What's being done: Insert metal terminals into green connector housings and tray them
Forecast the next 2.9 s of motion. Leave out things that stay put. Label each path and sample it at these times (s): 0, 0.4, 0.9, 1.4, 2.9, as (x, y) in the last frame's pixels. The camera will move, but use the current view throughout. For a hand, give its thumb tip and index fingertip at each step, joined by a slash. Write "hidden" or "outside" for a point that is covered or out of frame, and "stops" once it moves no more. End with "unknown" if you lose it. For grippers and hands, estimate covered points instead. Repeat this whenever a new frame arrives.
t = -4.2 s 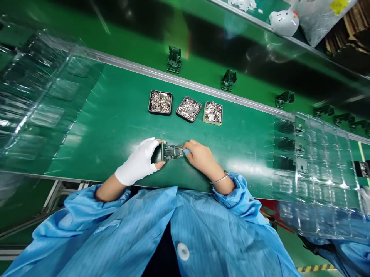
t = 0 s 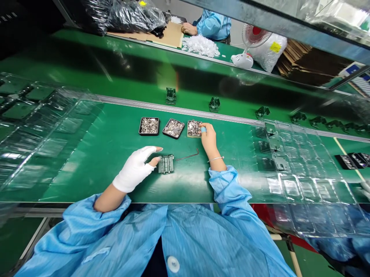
small metal terminal: (200, 125) (178, 146) (164, 153) hidden hidden
left hand: (158, 157)/(161, 151) (166, 150)/(167, 149) (162, 153)/(162, 155) (161, 159)/(165, 156) (146, 157)/(144, 148)
right hand: (204, 129)/(200, 127) (180, 138)/(179, 138) (165, 154)/(165, 152) (170, 160)/(164, 159) (164, 173)/(160, 153)

